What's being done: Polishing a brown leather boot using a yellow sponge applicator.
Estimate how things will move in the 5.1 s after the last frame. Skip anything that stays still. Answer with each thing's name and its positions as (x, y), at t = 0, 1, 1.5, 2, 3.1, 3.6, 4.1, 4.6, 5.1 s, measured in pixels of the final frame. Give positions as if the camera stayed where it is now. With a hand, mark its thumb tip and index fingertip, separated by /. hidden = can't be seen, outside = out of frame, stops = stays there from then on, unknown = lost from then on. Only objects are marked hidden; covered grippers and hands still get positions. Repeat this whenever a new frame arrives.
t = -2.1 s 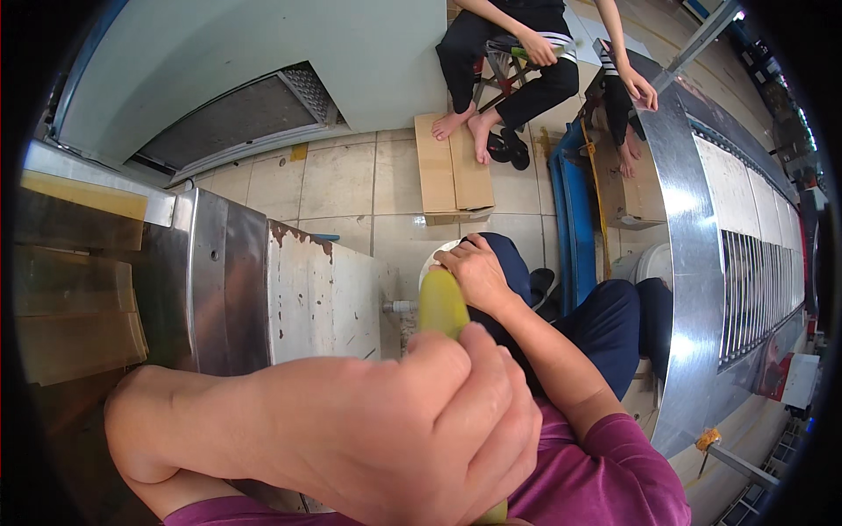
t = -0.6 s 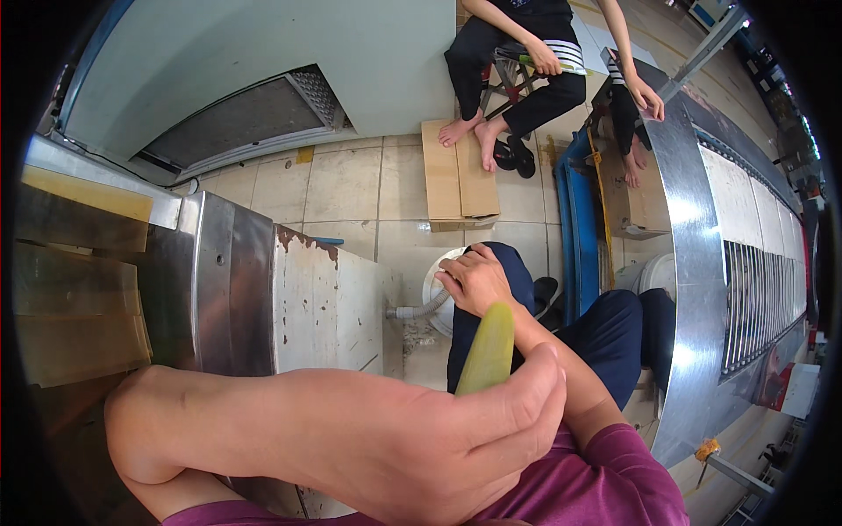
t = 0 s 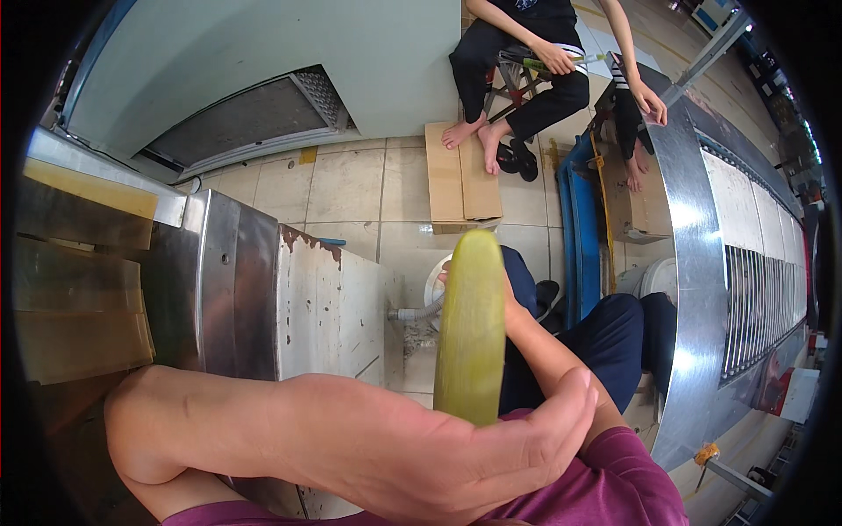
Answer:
yellow-green tapered applicator stick: (470, 375) (485, 367) (444, 368) (448, 362) (501, 357) (487, 416) (480, 318) (452, 393) (479, 372)
left hand: (531, 451)/(539, 416) (493, 452)/(520, 392) (495, 461)/(519, 422) (477, 460)/(511, 422) (458, 404)/(484, 395) (482, 449)/(509, 431) (427, 364)/(489, 365) (425, 417)/(467, 403) (460, 431)/(488, 413)

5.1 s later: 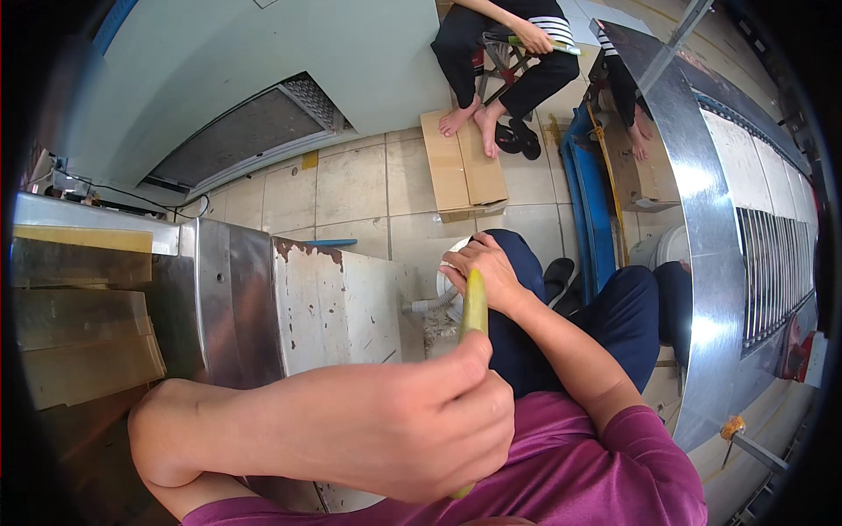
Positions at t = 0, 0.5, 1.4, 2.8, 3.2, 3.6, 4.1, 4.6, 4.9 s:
yellow-green tapered applicator stick: (471, 368) (474, 390) (428, 422) (501, 441) (493, 472) (468, 459) (459, 457) (443, 442) (462, 435)
left hand: (454, 430)/(482, 410) (472, 445)/(502, 420) (482, 446)/(512, 401) (489, 485)/(497, 424) (493, 447)/(496, 406) (469, 381)/(466, 333) (473, 381)/(483, 320) (474, 365)/(470, 333) (468, 391)/(441, 342)

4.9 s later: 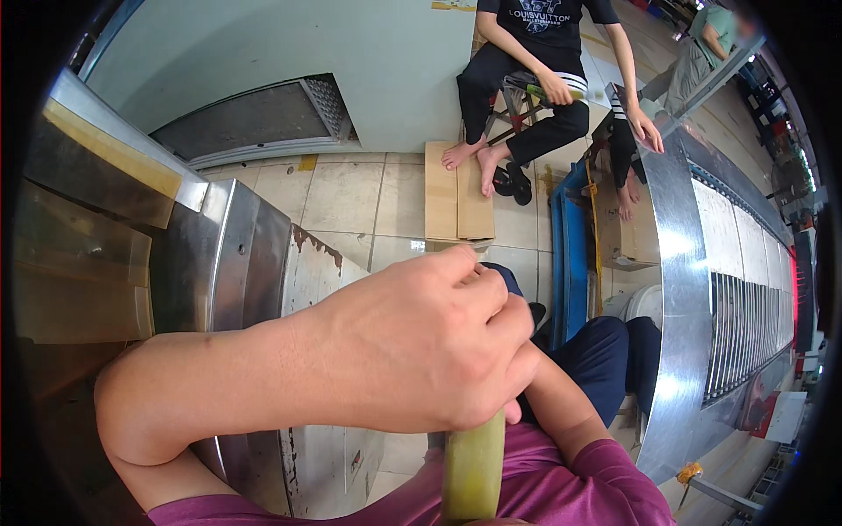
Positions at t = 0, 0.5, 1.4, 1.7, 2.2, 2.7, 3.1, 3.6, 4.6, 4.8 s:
yellow-green tapered applicator stick: (475, 434) (473, 431) (485, 422) (480, 427) (456, 411) (452, 420) (440, 418) (440, 418) (453, 430) (445, 426)
left hand: (481, 394)/(468, 344) (478, 392)/(478, 340) (489, 395)/(503, 334) (486, 393)/(497, 335) (491, 395)/(507, 324) (495, 411)/(506, 336) (488, 420)/(502, 341) (488, 413)/(509, 345) (493, 406)/(519, 360) (495, 419)/(519, 371)

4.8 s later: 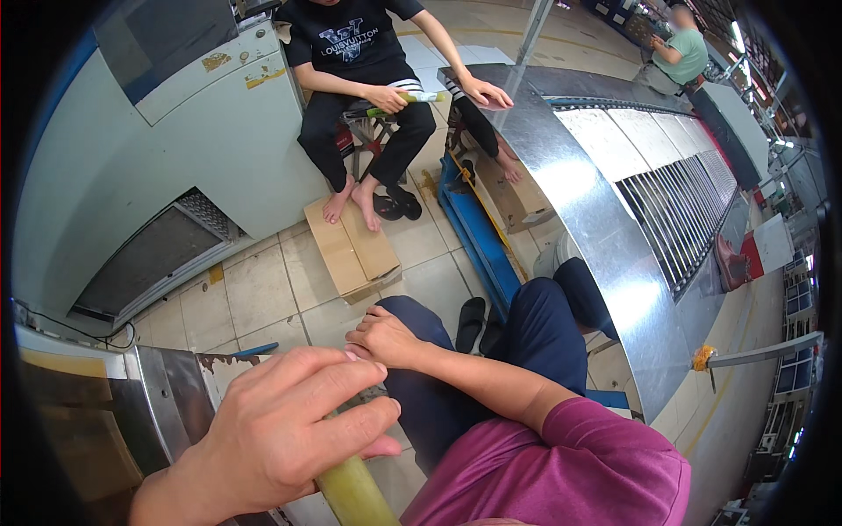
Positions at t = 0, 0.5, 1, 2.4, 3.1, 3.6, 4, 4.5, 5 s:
yellow-green tapered applicator stick: (341, 473) (353, 476) (368, 479) (374, 472) (366, 469) (368, 463) (363, 457) (372, 512) (365, 499)
left hand: (391, 452)/(381, 408) (387, 436)/(378, 399) (387, 433)/(378, 398) (356, 410)/(364, 391) (340, 403)/(356, 378) (344, 397)/(352, 370) (340, 387)/(346, 363) (357, 434)/(372, 418) (348, 414)/(363, 395)

